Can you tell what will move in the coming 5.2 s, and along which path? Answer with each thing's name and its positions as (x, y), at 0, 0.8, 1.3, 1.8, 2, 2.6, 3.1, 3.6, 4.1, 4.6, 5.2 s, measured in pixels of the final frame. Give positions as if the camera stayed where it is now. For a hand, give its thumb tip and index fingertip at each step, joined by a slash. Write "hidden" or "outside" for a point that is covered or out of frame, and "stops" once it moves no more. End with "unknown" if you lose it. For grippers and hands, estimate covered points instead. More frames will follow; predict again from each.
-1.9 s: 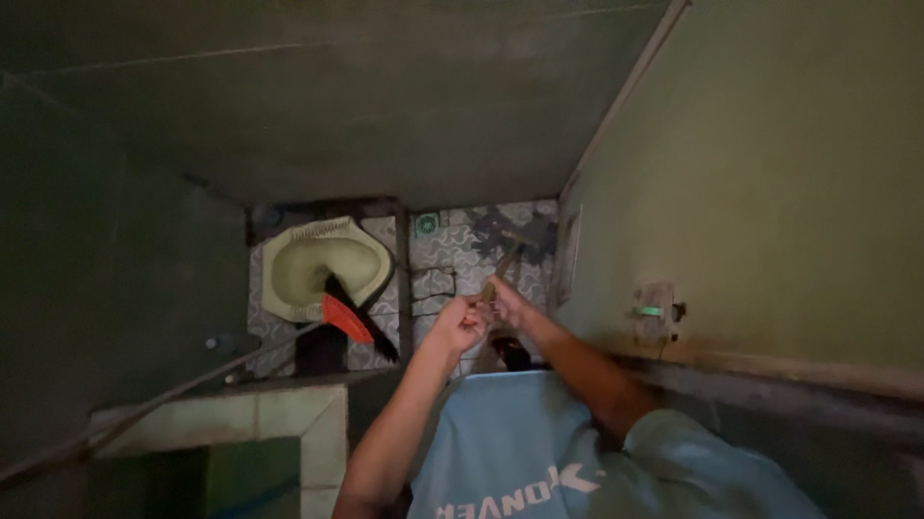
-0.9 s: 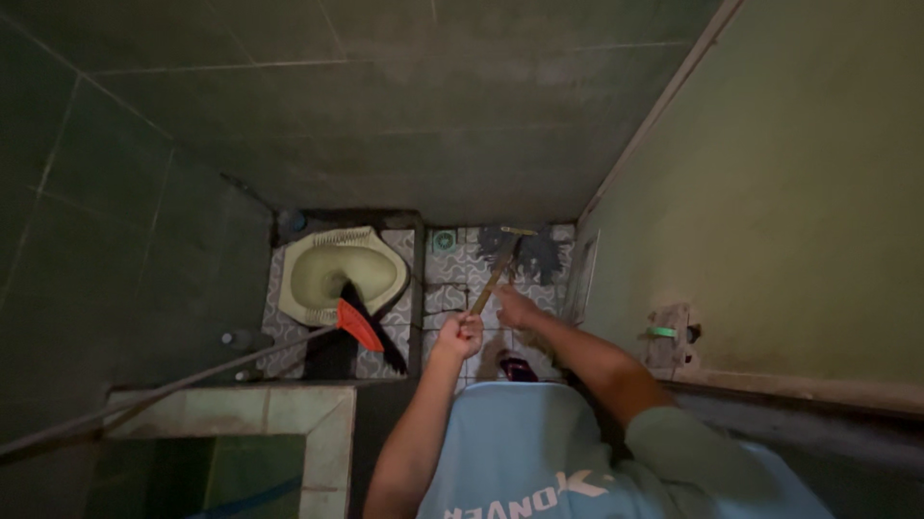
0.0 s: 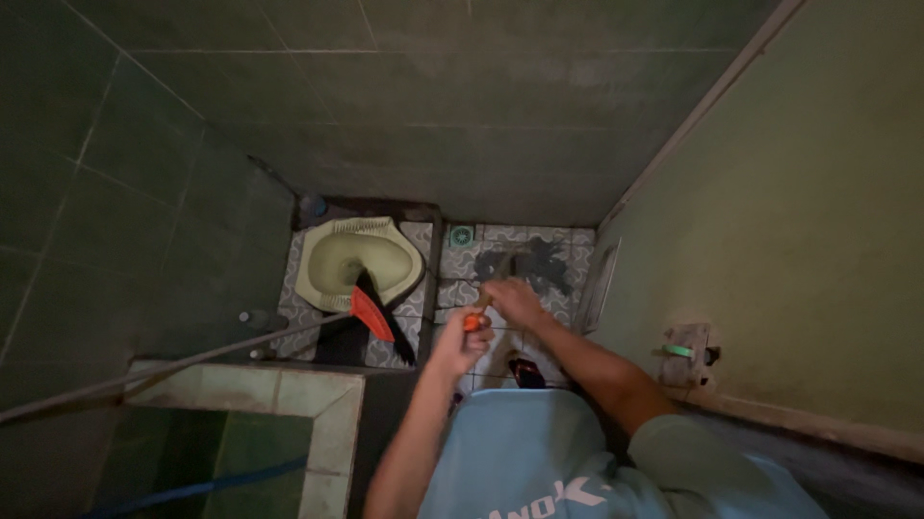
left hand: (478, 311)/(477, 322) (479, 308)/(476, 320) (491, 309)/(492, 314) (490, 308)/(486, 313) (494, 312)/(491, 321) (498, 309)/(490, 312) (487, 309)/(479, 316) (504, 314)/(495, 323) (497, 320)/(489, 328) (498, 320)/(492, 326) (490, 323)/(480, 332)
right hand: (493, 302)/(485, 289) (496, 304)/(491, 296) (498, 309)/(488, 286) (504, 295)/(496, 282) (494, 299)/(488, 278) (508, 319)/(503, 296) (492, 318)/(487, 298) (500, 306)/(490, 290) (502, 317)/(498, 300) (505, 316)/(497, 299) (499, 312)/(490, 300)

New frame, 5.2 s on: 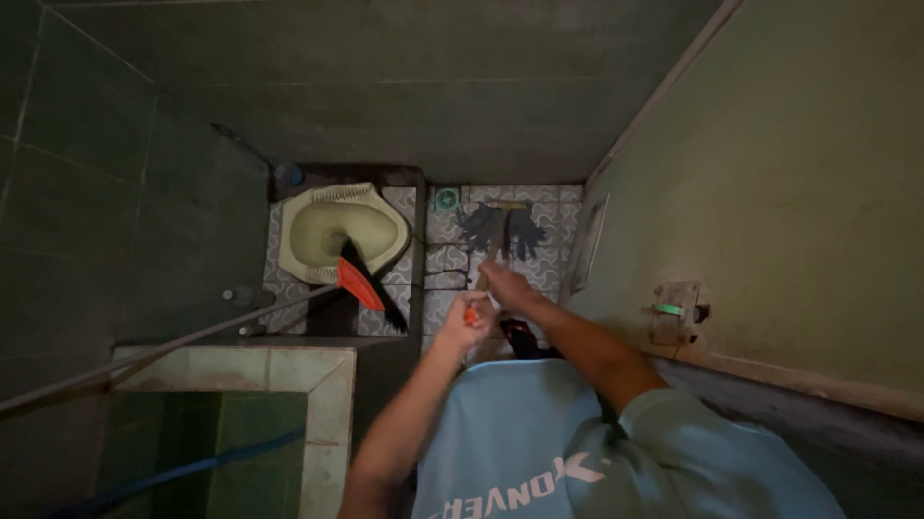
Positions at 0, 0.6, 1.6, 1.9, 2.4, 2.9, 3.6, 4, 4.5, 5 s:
mop with grey strings and yellowish handle: (492, 251) (494, 260) (507, 252) (501, 259) (508, 252) (509, 252) (507, 251) (499, 250) (509, 248) (532, 246)
left hand: (481, 292)/(471, 301) (471, 296)/(460, 306) (503, 303)/(496, 312) (477, 293)/(473, 301) (494, 307)/(490, 312) (495, 308)/(498, 313) (502, 310)/(507, 313) (488, 282)/(480, 287) (489, 288)/(490, 290) (523, 275)/(503, 278)
right hand: (490, 279)/(481, 268) (489, 292)/(480, 274) (507, 291)/(496, 274) (493, 289)/(489, 284) (501, 302)/(493, 278) (502, 296)/(491, 279) (502, 294)/(494, 278) (494, 285)/(485, 263) (491, 284)/(490, 262) (523, 281)/(522, 257)

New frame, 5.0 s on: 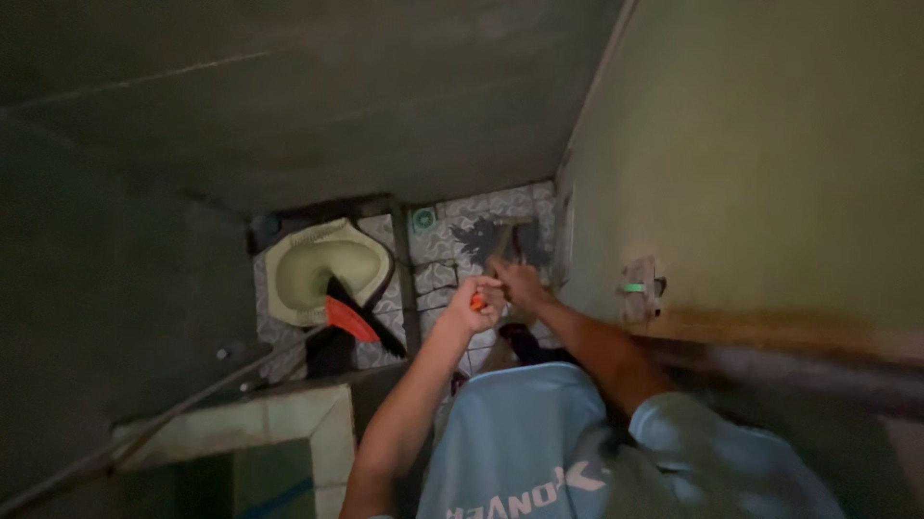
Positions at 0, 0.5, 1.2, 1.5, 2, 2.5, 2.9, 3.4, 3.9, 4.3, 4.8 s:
mop with grey strings and yellowish handle: (500, 251) (522, 224) (480, 259) (462, 241) (462, 247) (465, 251) (453, 224) (453, 233) (465, 257) (479, 264) (473, 231)
left hand: (494, 282)/(476, 288) (518, 257)/(520, 263) (481, 277)/(481, 285) (470, 278)/(475, 282) (466, 291)/(471, 295) (452, 292)/(448, 297) (435, 253)/(435, 246) (435, 256)/(428, 266) (467, 293)/(469, 293) (476, 296)/(473, 304) (479, 266)/(485, 282)
right hand: (499, 286)/(493, 263) (520, 250)/(516, 233) (474, 304)/(471, 288) (461, 267)/(453, 259) (461, 266)/(455, 274) (455, 261)/(452, 274) (444, 235)/(438, 249) (442, 238)/(435, 254) (461, 260)/(457, 276) (471, 270)/(470, 288) (473, 242)/(476, 260)

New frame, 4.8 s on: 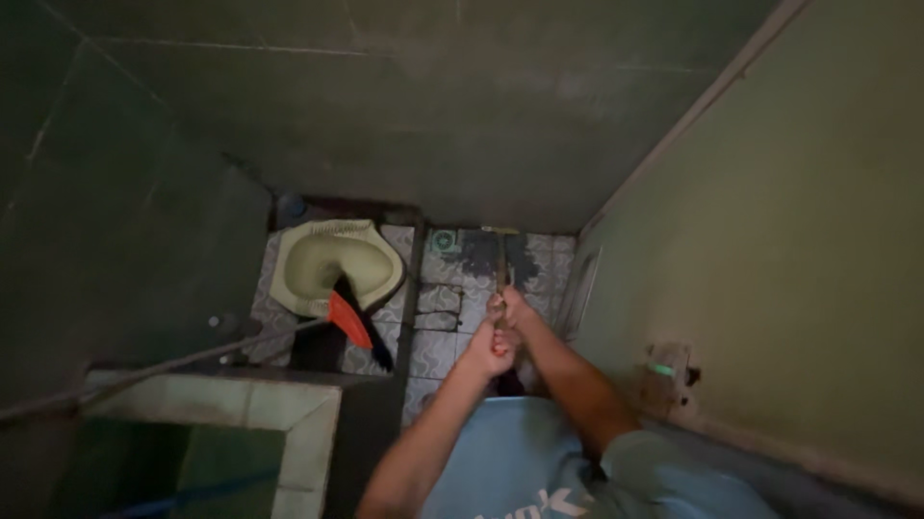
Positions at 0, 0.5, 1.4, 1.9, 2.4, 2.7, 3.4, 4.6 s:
mop with grey strings and yellowish handle: (501, 271) (498, 256) (495, 301) (507, 287) (514, 295) (516, 296) (512, 297) (502, 298)
left hand: (501, 308)/(503, 324) (491, 289)/(492, 295) (483, 331)/(481, 330) (501, 317)/(500, 320) (496, 327)/(497, 333) (505, 331)/(506, 338) (508, 353)/(500, 322) (505, 351)/(491, 360)
right hand: (496, 281)/(496, 300) (482, 266)/(484, 275) (480, 312)/(480, 319) (496, 296)/(487, 301) (510, 340)/(515, 312) (501, 316)/(505, 287) (500, 312)/(493, 294) (487, 330)/(482, 305)

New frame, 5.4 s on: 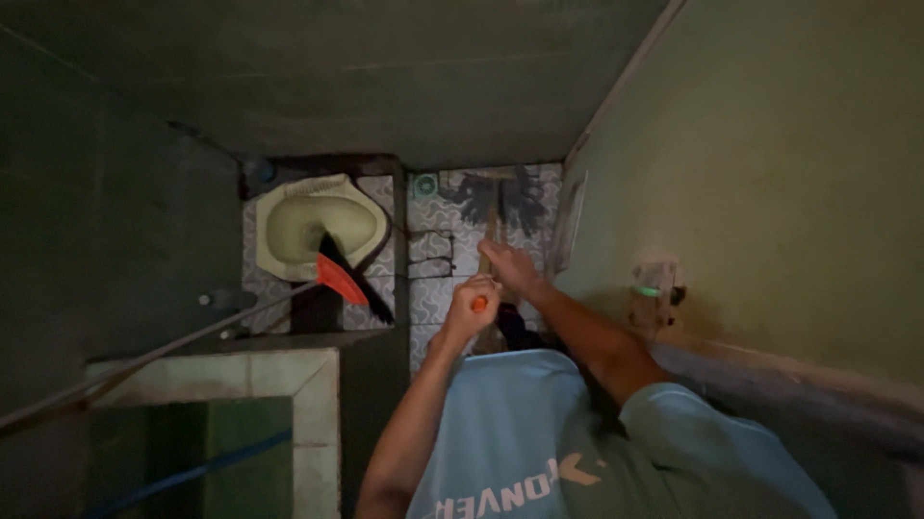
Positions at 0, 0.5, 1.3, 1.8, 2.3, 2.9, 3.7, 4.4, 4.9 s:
mop with grey strings and yellowish handle: (491, 231) (480, 242) (462, 238) (478, 222) (510, 216) (495, 219) (517, 215) (484, 225) (533, 209)
left hand: (495, 292)/(492, 297) (492, 287)/(487, 299) (451, 288)/(462, 295) (474, 272)/(477, 272) (502, 259)/(504, 273) (471, 277)/(475, 273) (501, 271)/(500, 278) (478, 290)/(482, 292) (530, 265)/(530, 271)
right hand: (490, 264)/(481, 248) (480, 283)/(474, 261) (463, 269)/(466, 267) (474, 269)/(478, 238) (518, 238)/(517, 243) (474, 246)/(470, 254) (502, 233)/(498, 237) (471, 242)/(467, 247) (521, 223)/(519, 228)

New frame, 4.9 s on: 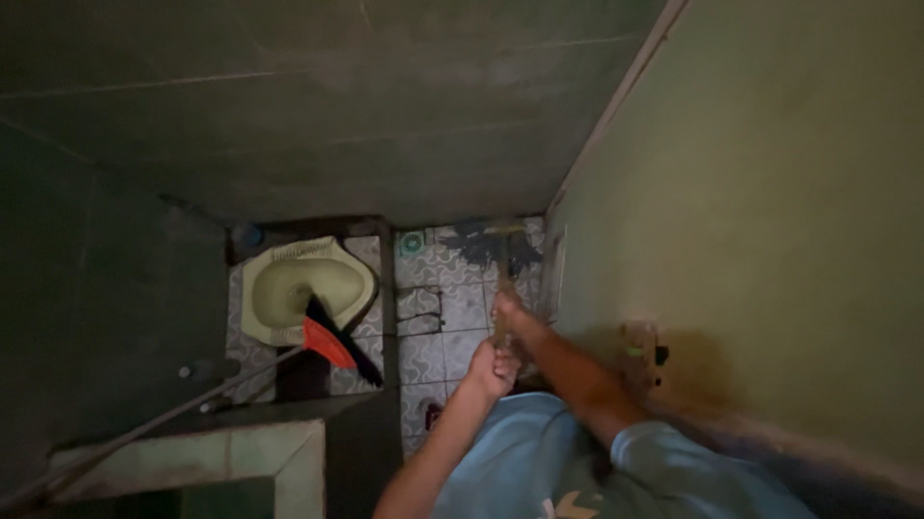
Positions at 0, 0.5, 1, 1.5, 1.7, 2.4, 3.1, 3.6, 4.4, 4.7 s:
mop with grey strings and yellowish handle: (504, 277) (494, 271) (453, 300) (457, 303) (472, 301) (487, 253) (462, 309) (469, 332) (486, 292) (472, 319)
left hand: (504, 335)/(504, 341) (476, 341)/(480, 343) (437, 358)/(438, 362) (434, 360)/(437, 362) (465, 357)/(466, 358) (474, 281)/(469, 286) (440, 356)/(434, 361) (463, 365)/(465, 378) (472, 335)/(473, 336) (467, 343)/(463, 343)
right hand: (495, 289)/(493, 294) (478, 289)/(476, 293) (438, 315)/(438, 312) (443, 312)/(440, 317) (460, 311)/(459, 320) (475, 260)/(470, 269) (444, 317)/(442, 328) (456, 333)/(457, 345) (471, 301)/(470, 308) (456, 323)/(462, 331)

